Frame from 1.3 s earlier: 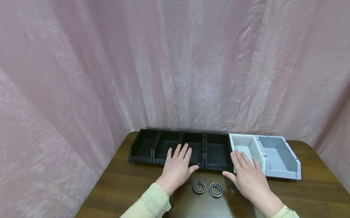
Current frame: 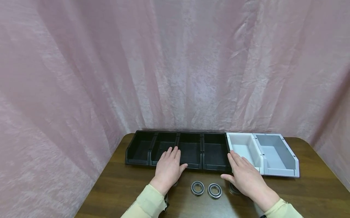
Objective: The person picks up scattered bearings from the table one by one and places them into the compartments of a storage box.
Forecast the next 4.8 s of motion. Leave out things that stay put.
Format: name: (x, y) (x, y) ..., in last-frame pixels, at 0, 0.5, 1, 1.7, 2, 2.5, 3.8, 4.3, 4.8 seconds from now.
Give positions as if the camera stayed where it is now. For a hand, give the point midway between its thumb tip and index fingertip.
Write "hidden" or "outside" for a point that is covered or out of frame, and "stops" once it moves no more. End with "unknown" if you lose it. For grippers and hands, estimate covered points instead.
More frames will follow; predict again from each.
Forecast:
left hand: (181, 158) (179, 157) (190, 156) (177, 157) stops
right hand: (223, 165) (220, 165) (220, 165) (220, 165) (220, 165) (222, 165) (231, 186) (232, 187) (232, 188)

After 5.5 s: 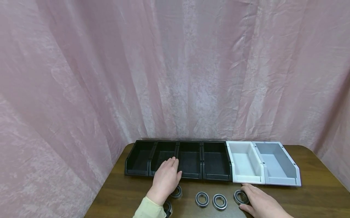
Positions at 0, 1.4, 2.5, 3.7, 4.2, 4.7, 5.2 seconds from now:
metal ball bearing: (241, 197) (242, 198) (248, 196) (267, 178) (271, 171) (275, 167) (278, 162)
right hand: (237, 198) (237, 198) (243, 197) (263, 177) (268, 170) (272, 166) (274, 162)

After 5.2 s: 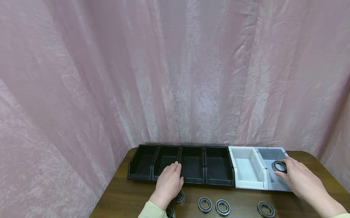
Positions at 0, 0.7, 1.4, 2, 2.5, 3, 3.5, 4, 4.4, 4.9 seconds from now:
metal ball bearing: (280, 167) (286, 167) (284, 168) (281, 169) (279, 169) (278, 170) (276, 171) stops
right hand: (277, 167) (285, 166) (282, 168) (280, 169) (278, 169) (276, 169) (274, 172) (272, 175) (272, 175) (272, 171)

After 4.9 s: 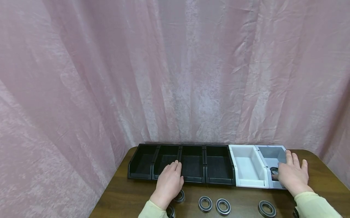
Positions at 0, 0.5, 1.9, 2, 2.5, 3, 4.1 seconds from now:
right hand: (273, 170) (272, 163) (269, 174) (268, 177) (265, 187) (261, 197) (261, 211)

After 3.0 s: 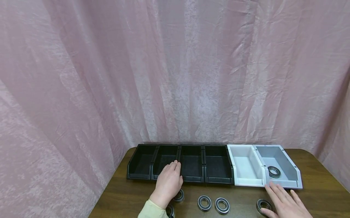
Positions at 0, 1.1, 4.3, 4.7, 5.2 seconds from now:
metal ball bearing: (265, 208) (265, 208) hidden (266, 204) (262, 197)
right hand: (259, 196) (259, 209) unknown

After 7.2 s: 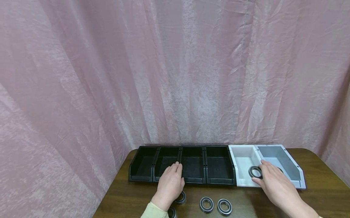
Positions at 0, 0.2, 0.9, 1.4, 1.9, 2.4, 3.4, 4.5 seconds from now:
metal ball bearing: (256, 173) (255, 171) (251, 165) (247, 163) (246, 162) (244, 162) (243, 162) (243, 166)
right hand: (253, 172) (252, 171) (249, 165) (245, 162) (244, 162) (243, 161) (241, 162) (241, 166)

